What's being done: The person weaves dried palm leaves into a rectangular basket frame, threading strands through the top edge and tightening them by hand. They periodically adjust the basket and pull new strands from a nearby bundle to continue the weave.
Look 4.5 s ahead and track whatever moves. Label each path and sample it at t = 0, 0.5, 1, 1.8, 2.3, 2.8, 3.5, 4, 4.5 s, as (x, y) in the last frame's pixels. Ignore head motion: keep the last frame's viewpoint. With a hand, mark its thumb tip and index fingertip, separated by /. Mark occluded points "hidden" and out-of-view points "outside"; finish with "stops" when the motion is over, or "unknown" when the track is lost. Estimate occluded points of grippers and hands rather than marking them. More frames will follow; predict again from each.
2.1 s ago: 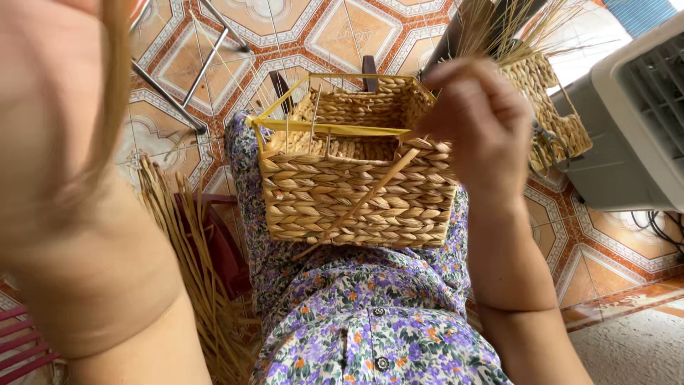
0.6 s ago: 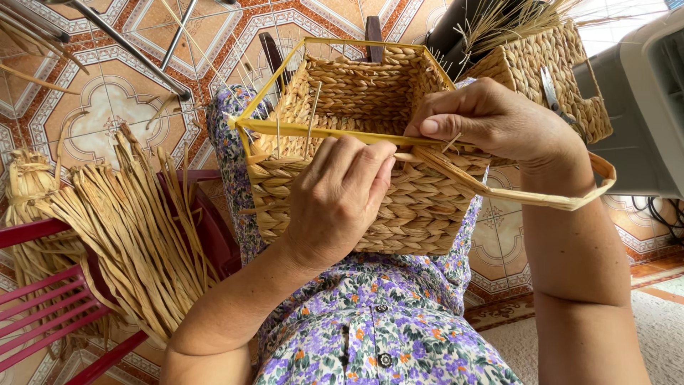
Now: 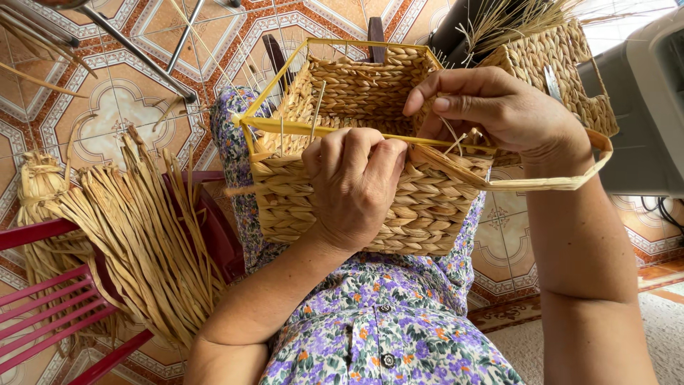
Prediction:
woven rectangular basket with yellow frame: (366, 150) (365, 145) (365, 137) (365, 135) (365, 135) (369, 131) (366, 140) stops
pale dried palm strand: (251, 189) (260, 151) (445, 97) (418, 95) (412, 98) (414, 92) (421, 122) (520, 178) (485, 191)
long tan dried palm strand: (540, 184) (540, 184) (540, 184) (540, 184) (540, 184) (540, 184) (540, 184) (540, 184) (521, 260)
left hand: (400, 149)/(399, 146) (409, 139)/(388, 133) (420, 159)/(431, 133) (417, 171)/(425, 145) (416, 170)/(426, 147) (424, 156)/(427, 133) (408, 153)/(400, 129) (406, 163)/(421, 130) (413, 155)/(441, 144)
right hand: (436, 106)/(414, 108) (426, 135)/(397, 126) (472, 64)/(478, 51) (446, 53)/(442, 52) (434, 71)/(428, 72) (427, 93)/(430, 97) (425, 125)/(428, 111) (618, 156)/(603, 156) (485, 258)/(476, 237)

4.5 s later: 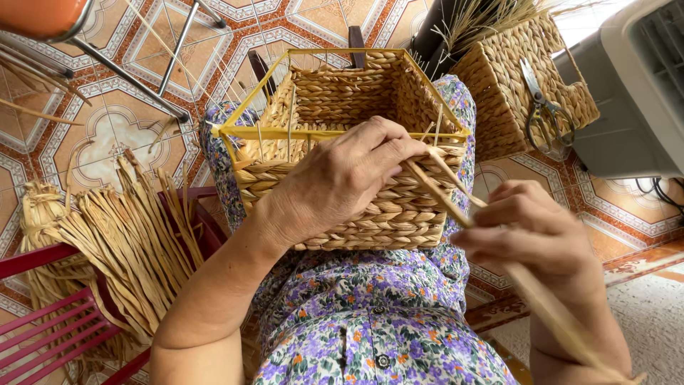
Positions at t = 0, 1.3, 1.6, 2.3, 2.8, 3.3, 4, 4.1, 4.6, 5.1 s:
pale dried palm strand: (465, 190) (467, 158) (473, 156) (467, 186) (464, 180) (549, 150) (532, 197) (529, 198) (516, 209) (476, 218)
long tan dried palm strand: (502, 257) (473, 185) (446, 179) (572, 134) (534, 121) (565, 143) (518, 227) (511, 227) (499, 231) (451, 238)
left hand: (394, 159)/(419, 146) (421, 139)/(428, 133) (415, 148)/(415, 139) (441, 143)/(442, 138) (426, 146)/(429, 119) (440, 164)/(446, 139) (419, 187)/(441, 167) (422, 184)/(441, 162) (439, 182)/(452, 167) (426, 192)/(432, 181)
right hand: (470, 257)/(459, 237) (483, 162)/(487, 156) (473, 208)/(459, 210) (471, 163)/(489, 139) (492, 159)/(501, 149) (574, 206)/(581, 187) (445, 155)/(451, 144) (442, 153)/(453, 140) (463, 154)/(458, 141) (457, 147)/(452, 146)

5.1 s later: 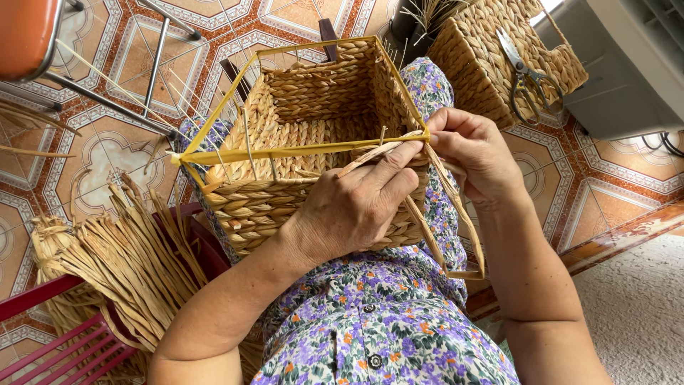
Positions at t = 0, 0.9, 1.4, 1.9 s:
woven rectangular basket with yellow frame: (310, 148) (317, 137) stops
pale dried palm strand: (460, 209) (439, 105) (530, 126) (501, 115)
long tan dried palm strand: (430, 235) (450, 156) (515, 172) (515, 172)
left hand: (401, 188)/(405, 177) (407, 188)/(398, 172) (409, 162)/(396, 102) (407, 153)/(401, 153)
right hand: (435, 134)/(431, 133) (465, 87)/(469, 93) (630, 108)/(629, 113) (554, 98)/(558, 87)

